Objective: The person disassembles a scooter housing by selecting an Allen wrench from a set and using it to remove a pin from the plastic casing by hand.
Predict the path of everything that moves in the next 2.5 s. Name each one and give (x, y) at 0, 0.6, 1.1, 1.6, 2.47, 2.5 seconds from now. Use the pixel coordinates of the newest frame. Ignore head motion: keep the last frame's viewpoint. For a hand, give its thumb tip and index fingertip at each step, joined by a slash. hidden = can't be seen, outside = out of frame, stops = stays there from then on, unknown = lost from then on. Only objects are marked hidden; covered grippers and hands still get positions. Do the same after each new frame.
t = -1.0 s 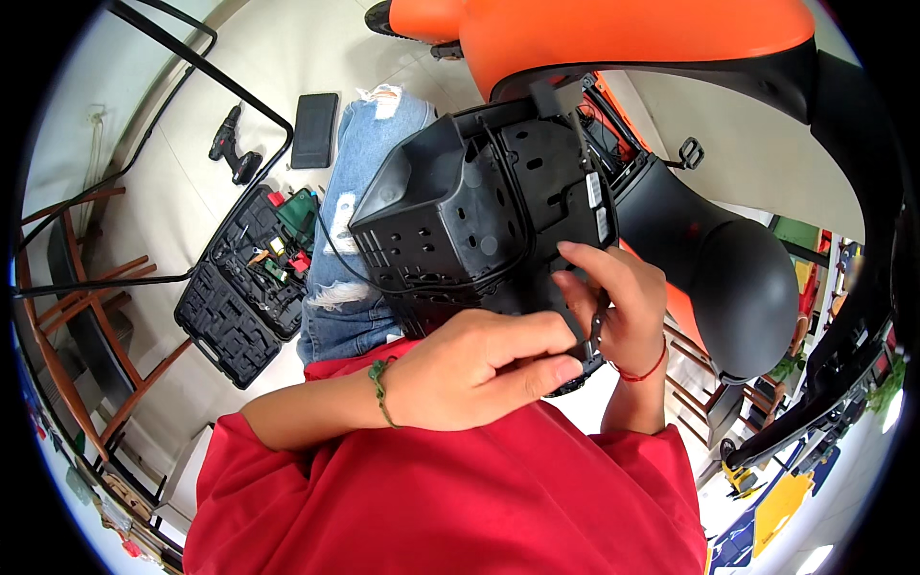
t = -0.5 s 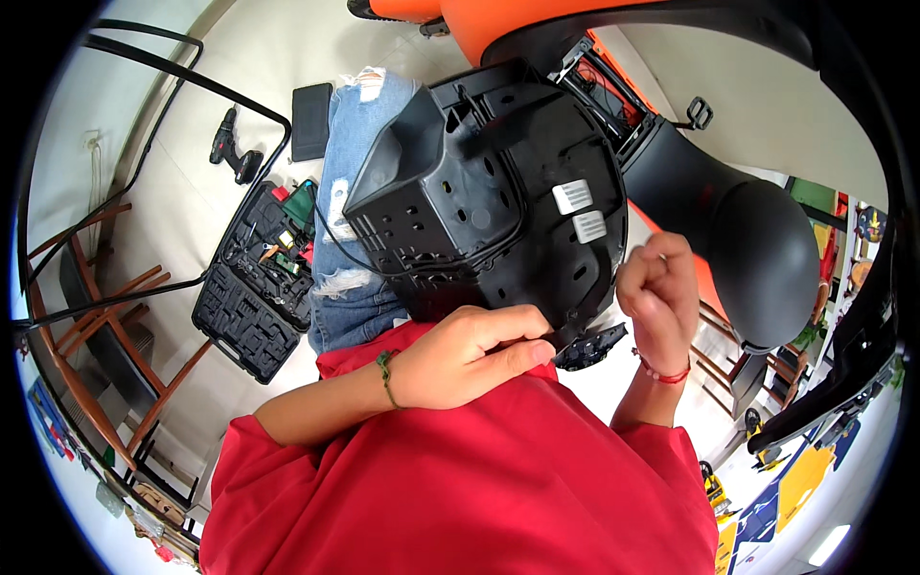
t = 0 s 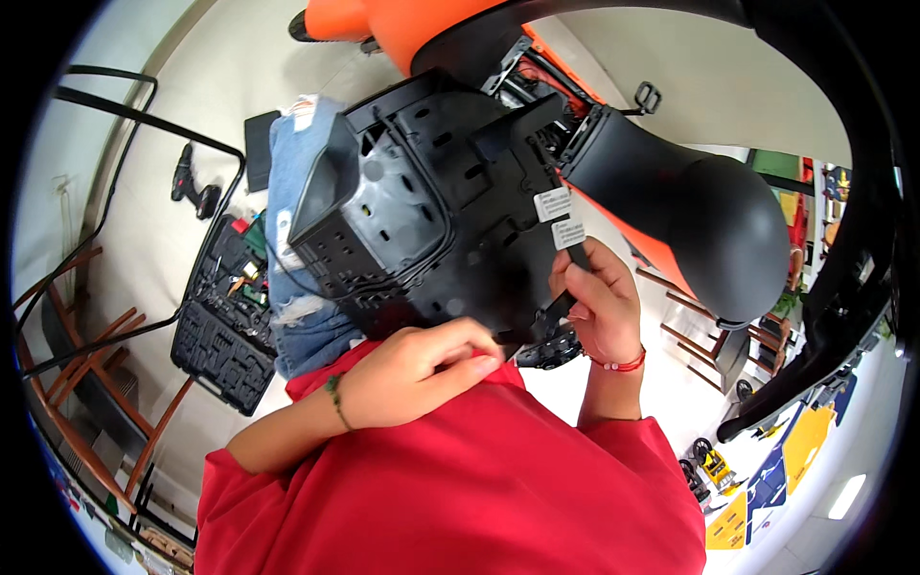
black plastic scooter housing: (434, 218) (438, 211) (438, 211) (441, 211) (407, 217) (407, 219)
black strip with two white labels: (566, 230) (568, 137) (551, 133) (553, 124) stops
left hand: (487, 367)/(490, 362) (314, 297)/(326, 327) (308, 281)/(320, 305) (277, 228)/(281, 243) (320, 162)/(304, 186) (322, 162)/(305, 189)
right hand: (573, 270)/(561, 264) (568, 140)/(562, 152) (560, 144)/(560, 157) (546, 156)/(542, 163) (588, 196)/(563, 194) (585, 194)/(563, 194)

